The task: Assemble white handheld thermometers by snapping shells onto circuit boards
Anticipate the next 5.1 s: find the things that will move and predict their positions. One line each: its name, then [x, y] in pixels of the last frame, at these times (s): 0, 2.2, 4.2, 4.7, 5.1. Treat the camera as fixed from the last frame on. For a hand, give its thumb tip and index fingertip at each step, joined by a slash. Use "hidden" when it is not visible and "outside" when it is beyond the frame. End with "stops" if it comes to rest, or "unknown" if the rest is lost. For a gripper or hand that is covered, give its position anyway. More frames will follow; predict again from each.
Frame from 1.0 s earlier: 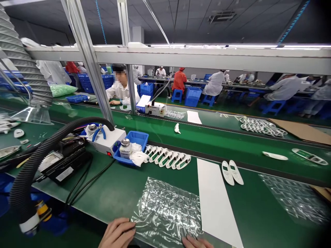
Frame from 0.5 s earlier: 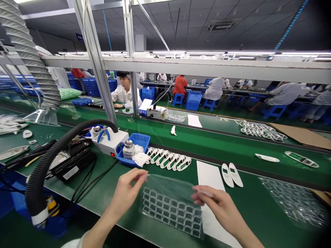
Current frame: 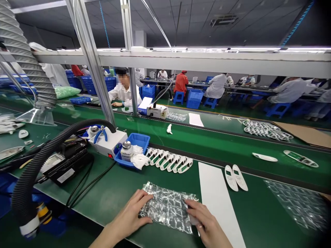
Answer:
clear plastic sheet of display lenses: [168, 208] [162, 207] hidden [160, 205] [160, 205]
white thermometer front shell: hidden hidden hidden [254, 208] [272, 231]
right hand: [194, 218]/[184, 210] [193, 232]/[183, 221] unknown

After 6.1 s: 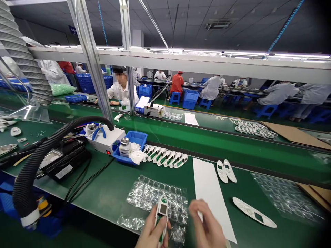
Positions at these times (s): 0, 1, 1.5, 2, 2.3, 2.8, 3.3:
white thermometer body with green circuit board: [162, 218] [160, 210] [158, 206] [163, 216] [150, 204] [149, 205] [147, 209]
white thermometer front shell: [254, 212] [254, 212] [250, 210] [177, 220] [160, 206] [159, 206] [157, 208]
left hand: [167, 214]/[160, 205] [162, 207]/[159, 201] [167, 208]/[166, 208] [170, 224]/[163, 213] [159, 204]/[156, 202] [156, 203]/[155, 201] [155, 208]/[154, 202]
right hand: [190, 209]/[189, 215] [193, 186]/[189, 186] [264, 216]/[263, 217] [180, 195]/[176, 200] [181, 185]/[180, 190] [182, 186]/[182, 192] [165, 193]/[165, 201]

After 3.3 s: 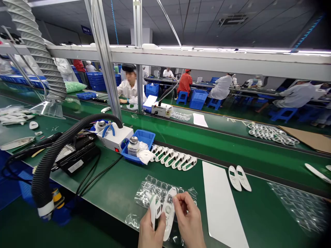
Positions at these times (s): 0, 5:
white thermometer body with green circuit board: [155, 211] outside
white thermometer front shell: [169, 213] outside
left hand: [164, 211]/[163, 205] outside/[137, 238]

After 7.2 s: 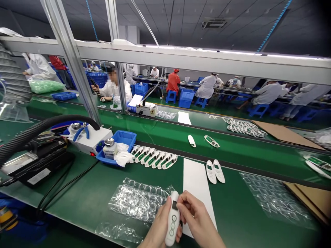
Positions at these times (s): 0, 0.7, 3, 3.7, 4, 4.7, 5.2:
white thermometer body with green circuit board: [172, 219] [170, 220] [159, 206] [153, 232] [140, 228] [126, 214] [132, 210]
white thermometer front shell: [173, 218] [172, 220] [161, 208] [162, 241] [154, 232] [138, 217] [141, 218]
left hand: [169, 193]/[181, 217] [174, 201]/[180, 216] [163, 211]/[162, 192] outside/[166, 227] [153, 237]/[154, 226] [130, 216]/[133, 207] [134, 215]/[138, 206]
right hand: [177, 202]/[180, 211] [174, 202]/[176, 208] [164, 216]/[163, 230] [160, 221]/[165, 226] [158, 235]/outside [163, 187]/[163, 193] [162, 188]/[163, 193]

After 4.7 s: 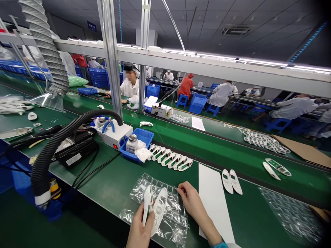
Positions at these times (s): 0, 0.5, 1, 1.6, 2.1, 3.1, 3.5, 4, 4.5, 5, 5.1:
white thermometer body with green circuit board: [147, 205] [153, 203] [148, 200] [155, 196] [155, 196] [155, 195] [155, 195] [157, 196] [157, 197] [150, 204] [143, 209]
white thermometer front shell: [159, 210] [162, 212] [159, 206] [165, 203] [166, 203] [166, 203] [166, 203] [169, 203] [168, 205] [162, 210] [157, 212]
left hand: [154, 206]/[152, 200] [158, 206]/[157, 200] [155, 203]/[150, 195] [161, 199]/[156, 192] [162, 198]/[156, 192] [163, 200]/[158, 192] [164, 201]/[162, 195] [163, 202]/[161, 194] [163, 203]/[159, 193] [157, 209]/[154, 198] [152, 213]/[148, 202]
right hand: [179, 187]/[179, 193] [179, 188]/[180, 193] [180, 190]/[180, 196] [187, 190]/[187, 192] [189, 186]/[188, 189] [180, 188]/[180, 193] [182, 185]/[183, 191] [178, 191]/[178, 198] [174, 193]/[174, 198] [162, 202]/[166, 200] [151, 211]/[151, 205]

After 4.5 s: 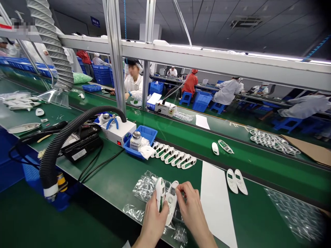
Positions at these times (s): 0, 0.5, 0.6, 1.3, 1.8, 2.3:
white thermometer body with green circuit board: [160, 194] [153, 201] [146, 205] [39, 237] [41, 230] [51, 229]
white thermometer front shell: [171, 202] [166, 207] [160, 208] [50, 221] [53, 219] [73, 229]
left hand: [166, 200]/[162, 190] [160, 206]/[157, 195] [156, 209]/[151, 198] [31, 222]/[50, 223] [33, 217]/[57, 216] [44, 216]/[64, 217]
right hand: [178, 190]/[178, 195] [166, 199]/[169, 197] [155, 208]/[155, 201] [44, 210]/[50, 221] [50, 208]/[57, 217] [78, 214]/[68, 235]

